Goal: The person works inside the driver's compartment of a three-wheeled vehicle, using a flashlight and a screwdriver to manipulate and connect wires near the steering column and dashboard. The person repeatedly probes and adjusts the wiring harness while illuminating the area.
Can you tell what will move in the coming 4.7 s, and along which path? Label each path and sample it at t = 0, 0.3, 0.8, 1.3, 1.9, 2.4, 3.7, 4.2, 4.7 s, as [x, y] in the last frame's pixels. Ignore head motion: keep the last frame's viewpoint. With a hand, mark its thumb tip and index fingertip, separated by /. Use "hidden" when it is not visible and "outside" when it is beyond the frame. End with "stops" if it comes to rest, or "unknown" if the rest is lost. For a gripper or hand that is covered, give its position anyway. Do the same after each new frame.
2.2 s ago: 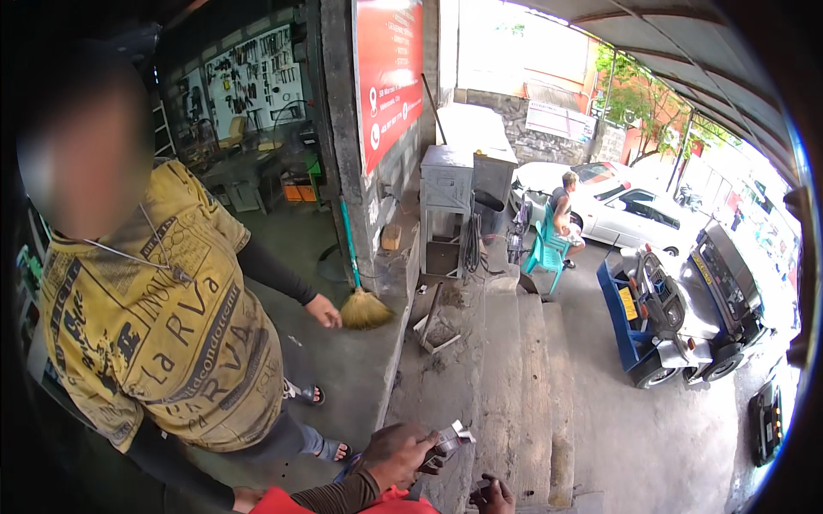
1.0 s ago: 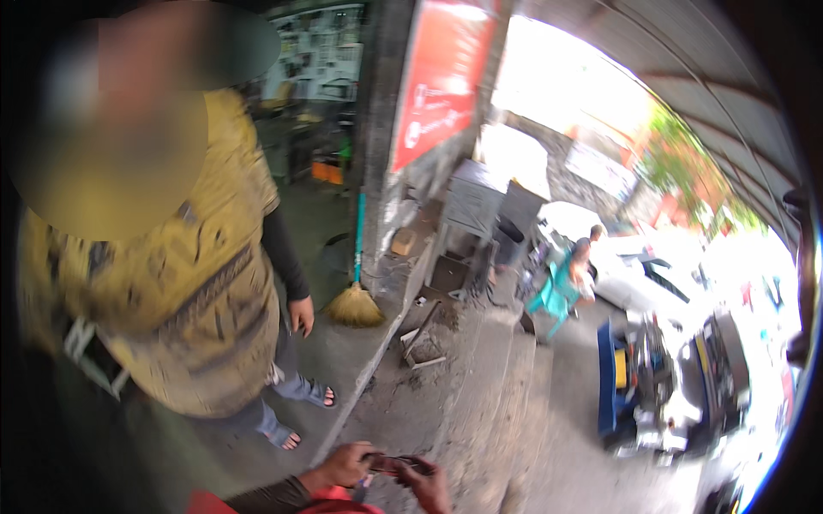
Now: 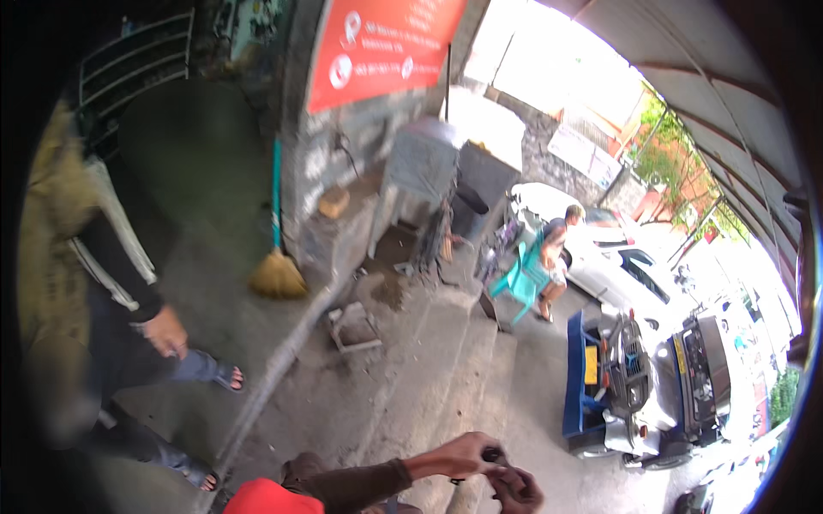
black cube relay with metal tab: [492, 455] [543, 458] [498, 381] [469, 333] [524, 393] [560, 434] hidden outside outside
small cardboard box: [507, 478] [550, 477] [534, 322] [516, 247] hidden hidden hidden hidden hidden
left hand: [490, 476]/[486, 465] [540, 469]/[536, 465] [543, 407]/[538, 407] [465, 322]/[461, 323] [524, 421]/[531, 419] [560, 441]/[558, 438] [581, 487]/[579, 488] outside outside
right hand: [488, 481]/[496, 470] [544, 477]/[545, 473] [552, 409]/[549, 407] [522, 249]/[522, 249] [506, 359]/[498, 363] [459, 400]/[454, 397] outside outside outside

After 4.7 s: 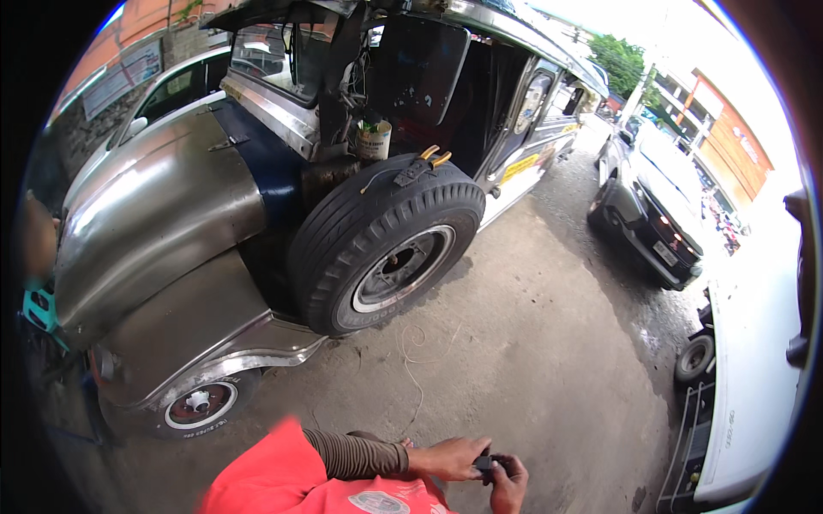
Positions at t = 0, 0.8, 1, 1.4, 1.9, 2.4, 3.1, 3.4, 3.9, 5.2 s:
black cube relay: [490, 475] [551, 265] [527, 216] [492, 157] [436, 133] [387, 166] [373, 185] [368, 192] [400, 148] [408, 144]
black cube relay with metal tab: [482, 463] [506, 243] [496, 210] [468, 190] [435, 168] [406, 151] stops
left hand: [479, 474]/[479, 453] [502, 232]/[504, 238] [493, 208]/[491, 207] [438, 143]/[431, 140] [408, 156]/[403, 156] [343, 179]/[338, 192] [332, 188]/[333, 201] [328, 188]/[330, 200] [330, 183]/[330, 189] [330, 184]/[334, 186]
right hand: [490, 462]/[489, 455] [553, 259]/[546, 258] [528, 216]/[522, 214] [497, 155]/[484, 157] [440, 131]/[434, 134] [386, 163]/[385, 168] [341, 193]/[341, 201] [370, 188]/[368, 195] [392, 151]/[393, 147] [401, 147]/[403, 143]

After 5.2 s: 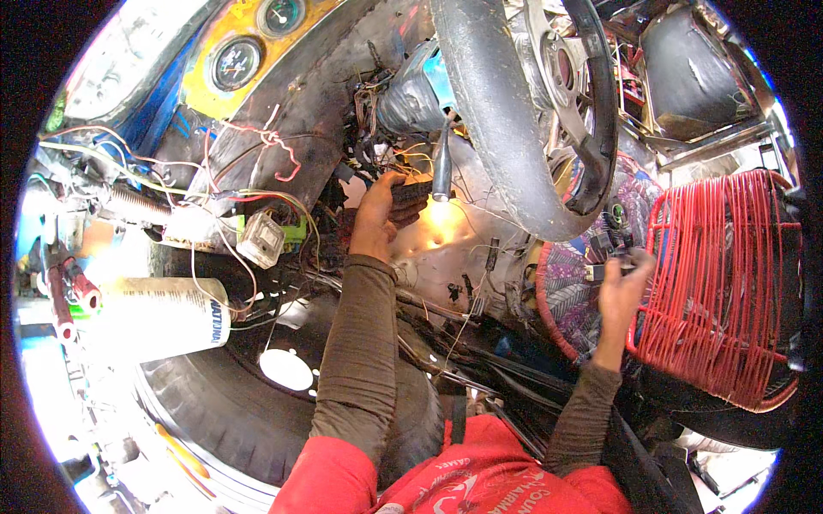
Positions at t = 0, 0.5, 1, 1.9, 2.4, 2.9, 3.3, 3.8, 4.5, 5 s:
black cube relay: [625, 262] [439, 208] [419, 212] [406, 219] [611, 275] [607, 270] [589, 265] [612, 263] [605, 258] [602, 259]
black wired fuse and relay block: [410, 195] [416, 200] [404, 202] [393, 212] [393, 201] [386, 204] [393, 206] [390, 205] [395, 205] [404, 207]
left hand: [398, 171]/[411, 177] [397, 169]/[413, 171] [390, 170]/[410, 172] [386, 175]/[405, 183] [380, 169]/[400, 173] [373, 174]/[389, 179] [379, 172]/[397, 174] [378, 179]/[395, 177] stops
right hand: [606, 250]/[627, 247] [427, 214]/[438, 197] [413, 222]/[423, 196] [410, 223]/[413, 199] [604, 288]/[609, 262] [590, 271]/[610, 262] [577, 266]/[594, 253] [603, 263]/[613, 254] [589, 255]/[609, 232] [592, 255]/[606, 241]

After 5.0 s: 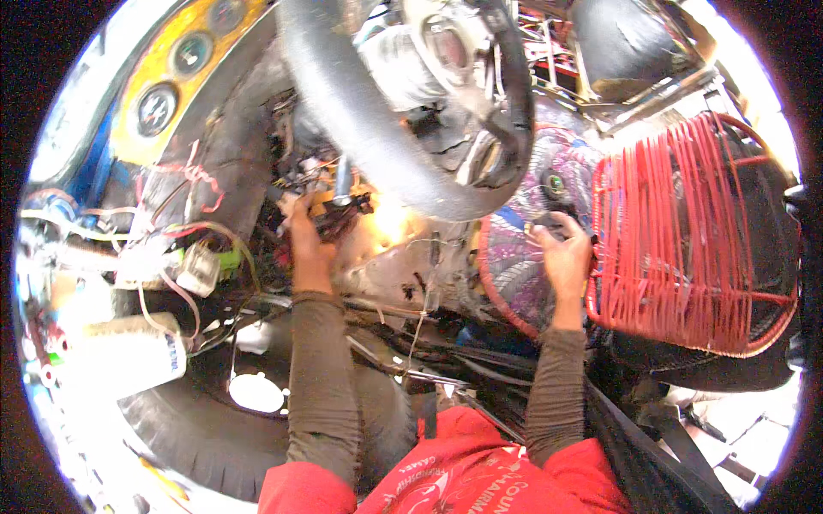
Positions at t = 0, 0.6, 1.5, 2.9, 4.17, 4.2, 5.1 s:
black cube relay: [545, 233] [423, 228] [365, 216] [363, 203] hidden hidden [377, 219]
black wired fuse and relay block: [337, 216] [340, 211] [344, 200] [339, 205] [335, 218] [333, 218] [339, 210]
left hand: [307, 191]/[321, 191] [322, 189]/[335, 189] [322, 193]/[335, 194] [339, 213]/[326, 194] [350, 218]/[336, 209] [350, 220]/[336, 210] [344, 210]/[324, 200]
right hand: [534, 230]/[547, 214] [419, 240]/[419, 221] [341, 223]/[355, 207] [363, 221]/[370, 187] [347, 201]/[339, 194] [347, 203]/[339, 195] [362, 215]/[364, 203]

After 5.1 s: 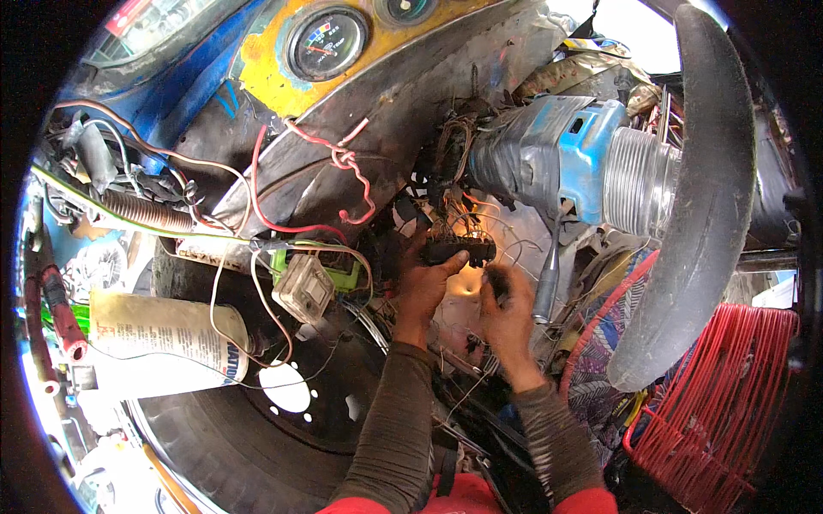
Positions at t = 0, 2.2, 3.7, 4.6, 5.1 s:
black cube relay: [496, 283] hidden hidden [455, 223] [447, 231]
black wired fuse and relay block: [458, 249] hidden [436, 233] stops
left hand: [465, 253]/[445, 231] [483, 227]/[469, 207] [462, 238]/[448, 215] [459, 244]/[449, 227] [456, 244]/[443, 223]
right hand: [483, 272]/[490, 258] [488, 224]/[485, 212] [444, 222]/[441, 216] [448, 242]/[445, 219] [445, 250]/[437, 222]

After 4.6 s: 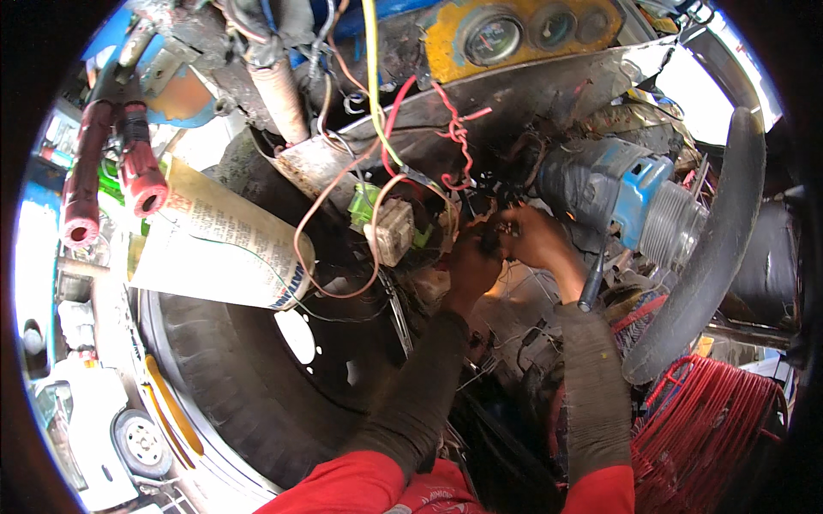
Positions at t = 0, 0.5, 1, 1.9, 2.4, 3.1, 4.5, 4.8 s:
black wired fuse and relay block: [486, 236] [485, 237] [484, 241] [489, 241] [489, 241] [495, 245] [496, 258] [496, 254]
left hand: [505, 248]/[499, 230] [499, 248]/[492, 226] [501, 246]/[494, 232] [506, 246]/[499, 235] [504, 247]/[498, 233] [498, 258]/[481, 239] [506, 266]/[493, 245] [501, 263]/[492, 242]
right hand: [497, 243]/[498, 223] [493, 250]/[491, 223] [498, 243]/[498, 223] [506, 234]/[505, 226] [506, 232]/[507, 223] [500, 237]/[502, 219] [515, 251]/[512, 228] [513, 251]/[511, 229]

